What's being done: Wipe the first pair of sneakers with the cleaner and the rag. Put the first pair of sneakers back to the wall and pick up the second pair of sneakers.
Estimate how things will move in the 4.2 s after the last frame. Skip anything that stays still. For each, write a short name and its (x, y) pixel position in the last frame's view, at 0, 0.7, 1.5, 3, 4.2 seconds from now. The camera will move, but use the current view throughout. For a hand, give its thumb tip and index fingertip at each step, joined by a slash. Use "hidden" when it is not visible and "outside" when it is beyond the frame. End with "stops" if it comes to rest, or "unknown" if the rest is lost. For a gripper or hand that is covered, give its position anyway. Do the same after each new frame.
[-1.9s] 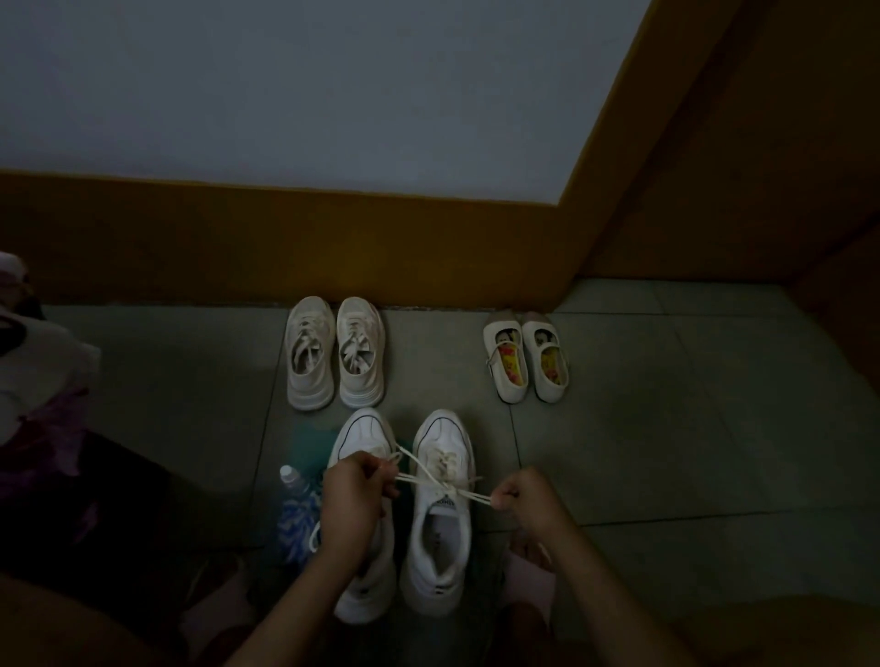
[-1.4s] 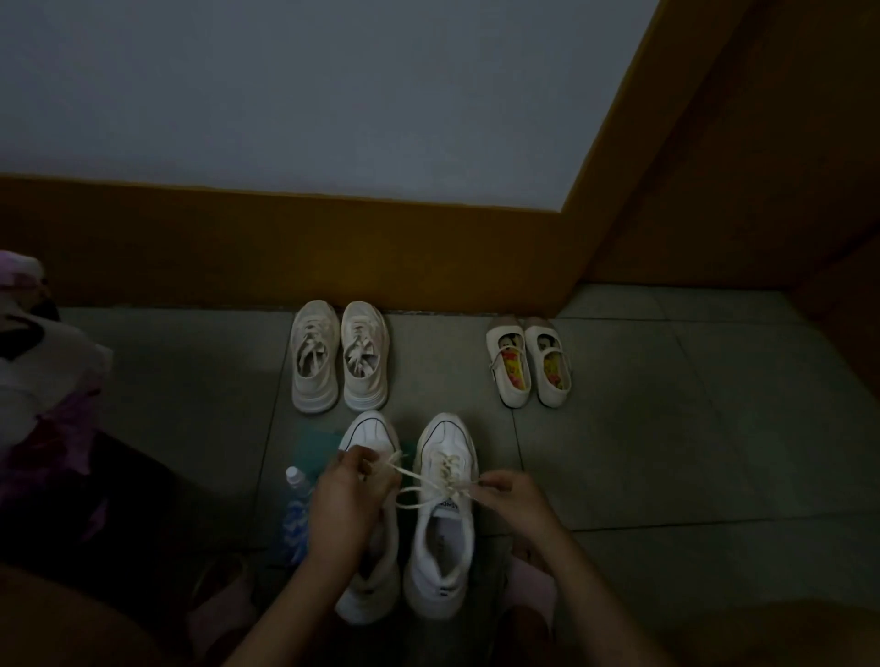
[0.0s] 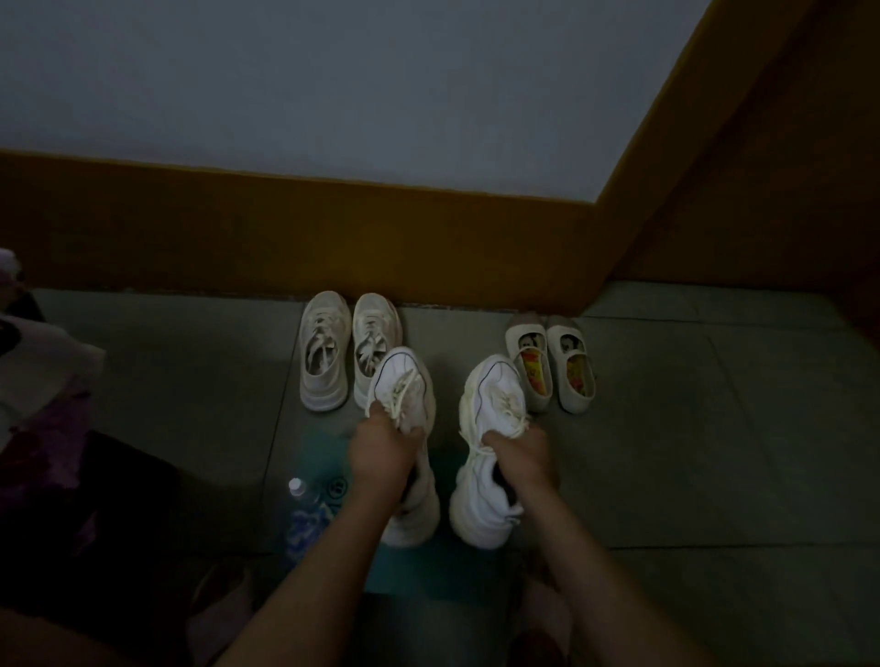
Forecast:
white chunky sneaker with dark trim: (404, 447) (436, 353) stops
white chunky sneaker with dark trim: (488, 451) (487, 356) stops
white mesh-toe sneaker: (325, 351) (325, 351) (325, 351) (326, 346) (386, 519)
white mesh-toe sneaker: (375, 342) (375, 342) (375, 342) (376, 345) (460, 530)
left hand: (417, 427)/(387, 414) (449, 336)/(424, 328) (454, 336)/(420, 328) (342, 340)/(309, 329) (409, 517)/(349, 477)
right hand: (484, 433)/(498, 427) (484, 340)/(497, 342) (469, 340)/(496, 336) (358, 341)/(405, 321) (436, 522)/(491, 484)

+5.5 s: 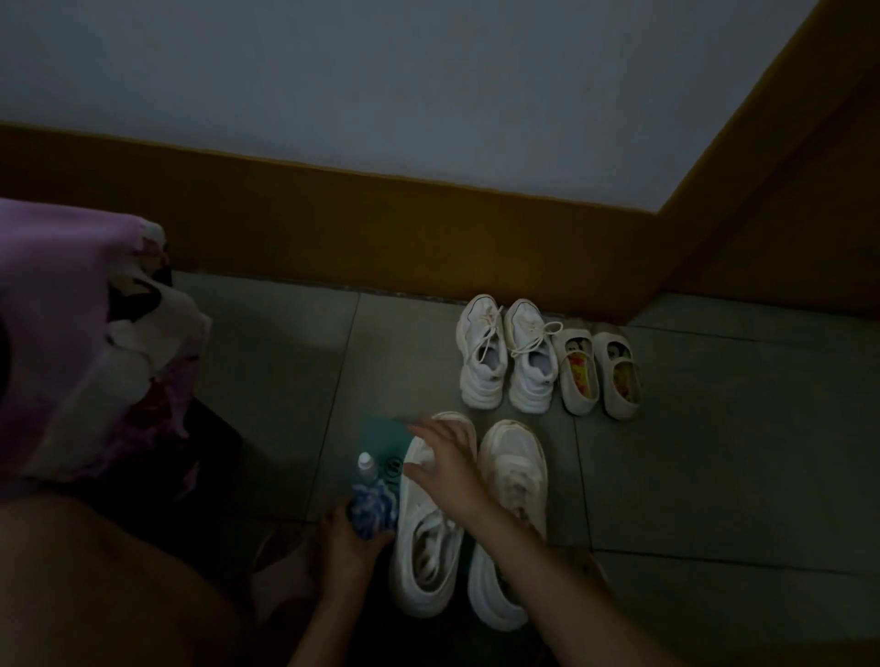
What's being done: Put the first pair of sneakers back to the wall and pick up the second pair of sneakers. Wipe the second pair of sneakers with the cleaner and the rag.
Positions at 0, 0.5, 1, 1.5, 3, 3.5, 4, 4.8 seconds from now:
small clear spray bottle: (369, 470) (368, 460) (444, 386) (551, 382) (522, 398) (541, 398) hidden hidden
blue and white rag: (371, 509) (345, 499) (365, 437) (402, 391) (398, 398) stops
left hand: (397, 544)/(362, 524) (342, 496)/(342, 501) (366, 435)/(360, 435) (406, 388)/(398, 386) (401, 394)/(395, 390) (401, 396)/(393, 389) stops
right hand: (403, 462)/(407, 423) (359, 464)/(360, 465) (450, 365)/(432, 362) (560, 358)/(535, 365) (506, 396)/(528, 411) (522, 389)/(534, 417) (560, 427)/(557, 448) (563, 437)/(552, 450)

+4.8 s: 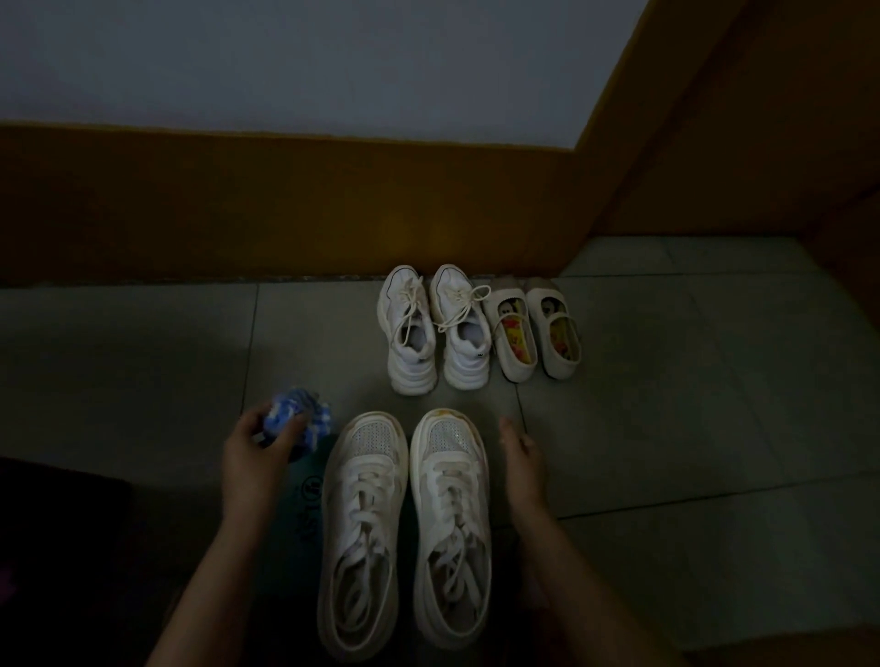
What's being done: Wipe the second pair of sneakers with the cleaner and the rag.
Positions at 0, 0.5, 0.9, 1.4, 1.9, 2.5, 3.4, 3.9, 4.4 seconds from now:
small clear spray bottle: hidden hidden hidden (365, 390) (373, 377) (410, 376) (278, 505) stops
blue and white rag: (296, 419) (290, 420) (283, 421) (266, 426) (266, 428) (269, 429) (214, 401) (393, 377) (465, 379)
left hand: (304, 416)/(289, 404) (294, 417)/(283, 405) (287, 416)/(274, 406) (269, 419)/(258, 412) (268, 423)/(258, 415) (271, 423)/(261, 414) (214, 393)/(209, 389) (390, 366)/(394, 365) (443, 370)/(435, 381)
right hand: (501, 418)/(493, 433) (507, 410)/(500, 438) (436, 361)/(457, 390) (344, 392)/(368, 398) (349, 380)/(375, 378) (388, 366)/(401, 392) (288, 502)/(271, 483) (397, 395)/(393, 336) (456, 380)/(448, 354)

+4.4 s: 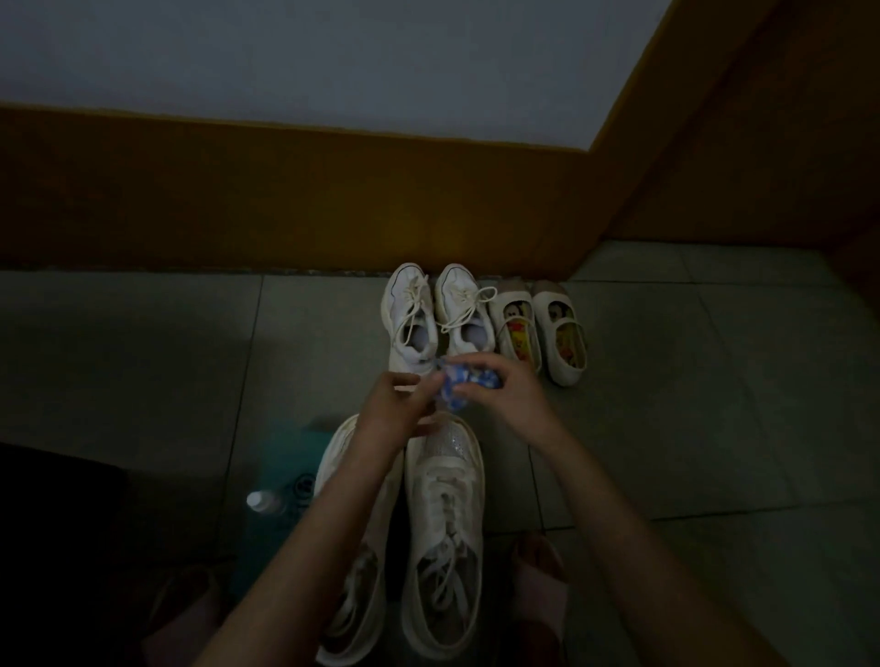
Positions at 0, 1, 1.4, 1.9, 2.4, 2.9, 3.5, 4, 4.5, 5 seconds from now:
blue and white rag: (463, 384) (445, 407) (463, 416) (480, 440) (502, 500) (464, 434) (481, 472) (495, 419) (484, 455) (505, 507)
left hand: (442, 374)/(432, 384) (452, 498)/(410, 457) (452, 498)/(412, 461) (454, 498)/(414, 461) (454, 503)/(416, 470) (455, 496)/(415, 464) (452, 501)/(412, 469) (457, 504)/(414, 464) (455, 505)/(415, 468) (457, 511)/(418, 468)
right hand: (455, 384)/(448, 357) (444, 405)/(439, 400) (462, 417)/(454, 406) (474, 445)/(469, 429) (498, 502)/(487, 494) (474, 435)/(456, 419) (484, 485)/(470, 468) (502, 415)/(492, 401) (473, 459)/(470, 441) (494, 503)/(488, 486)

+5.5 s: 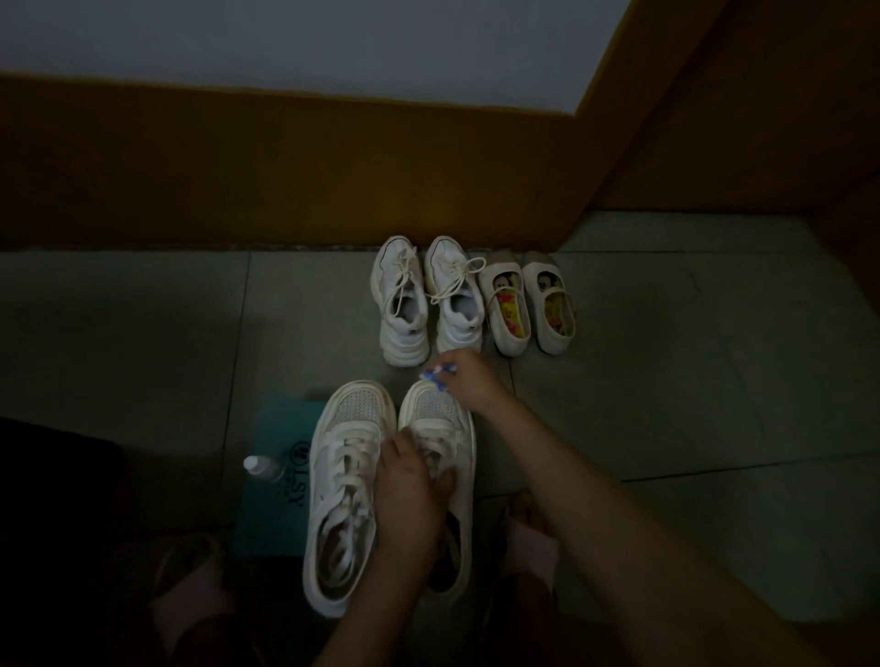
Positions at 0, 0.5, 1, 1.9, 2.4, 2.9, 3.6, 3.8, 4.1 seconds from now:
blue and white rag: (439, 375) (406, 395) (425, 384) (468, 399) (479, 435) (495, 482) (360, 395) (347, 391) (376, 385)
left hand: (449, 464)/(405, 424) (446, 462)/(406, 426) (447, 466)/(411, 427) (449, 464)/(412, 426) (447, 467)/(412, 431) (454, 464)/(413, 426) (367, 381)/(370, 380) (356, 377)/(356, 375) (386, 383)/(381, 366)
right hand: (437, 376)/(435, 387) (409, 394)/(402, 398) (441, 380)/(418, 382) (469, 398)/(457, 387) (475, 441)/(465, 422) (486, 471)/(477, 456) (412, 441)/(464, 398) (391, 480)/(467, 412) (426, 483)/(479, 410)

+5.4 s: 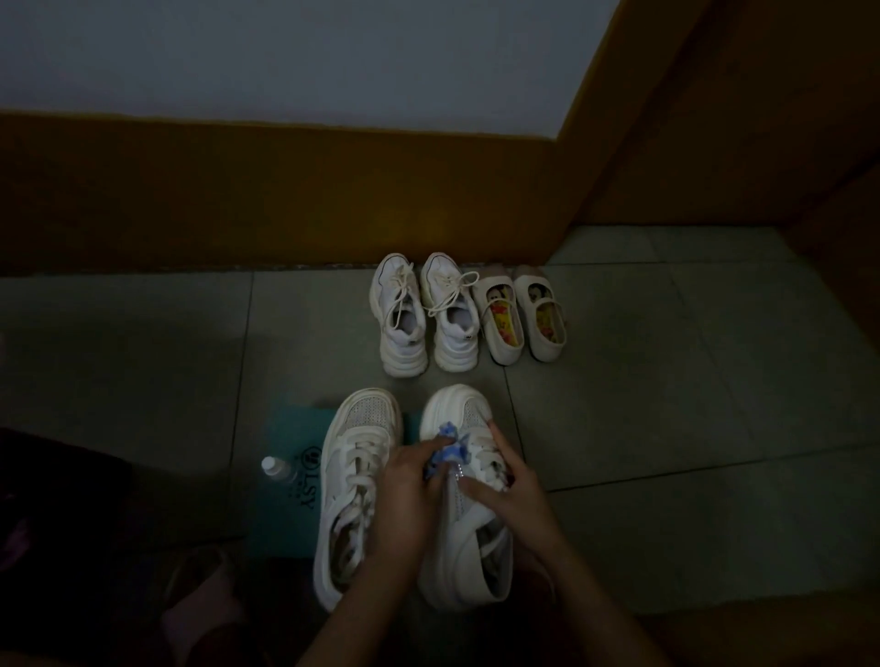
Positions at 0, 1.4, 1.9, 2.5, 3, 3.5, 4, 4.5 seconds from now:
white mesh-toe sneaker: (465, 498) (466, 492) (461, 491) (448, 493) (448, 502) (448, 502) (447, 497) (446, 495)
blue and white rag: (447, 451) (446, 493) (440, 557) (424, 601) (417, 557) (533, 496) (509, 448) (480, 502)
left hand: (449, 456)/(455, 437) (447, 494)/(446, 473) (445, 566)/(445, 541) (430, 598)/(423, 586) (400, 527)/(421, 536) (473, 506)/(460, 487) (465, 495)/(422, 450) (444, 486)/(422, 447)
right hand: (457, 488)/(483, 425) (462, 480)/(487, 427) (458, 476)/(485, 425) (438, 475)/(472, 421) (493, 474)/(497, 445) (522, 499)/(529, 482) (506, 446)/(520, 422) (474, 503)/(471, 479)

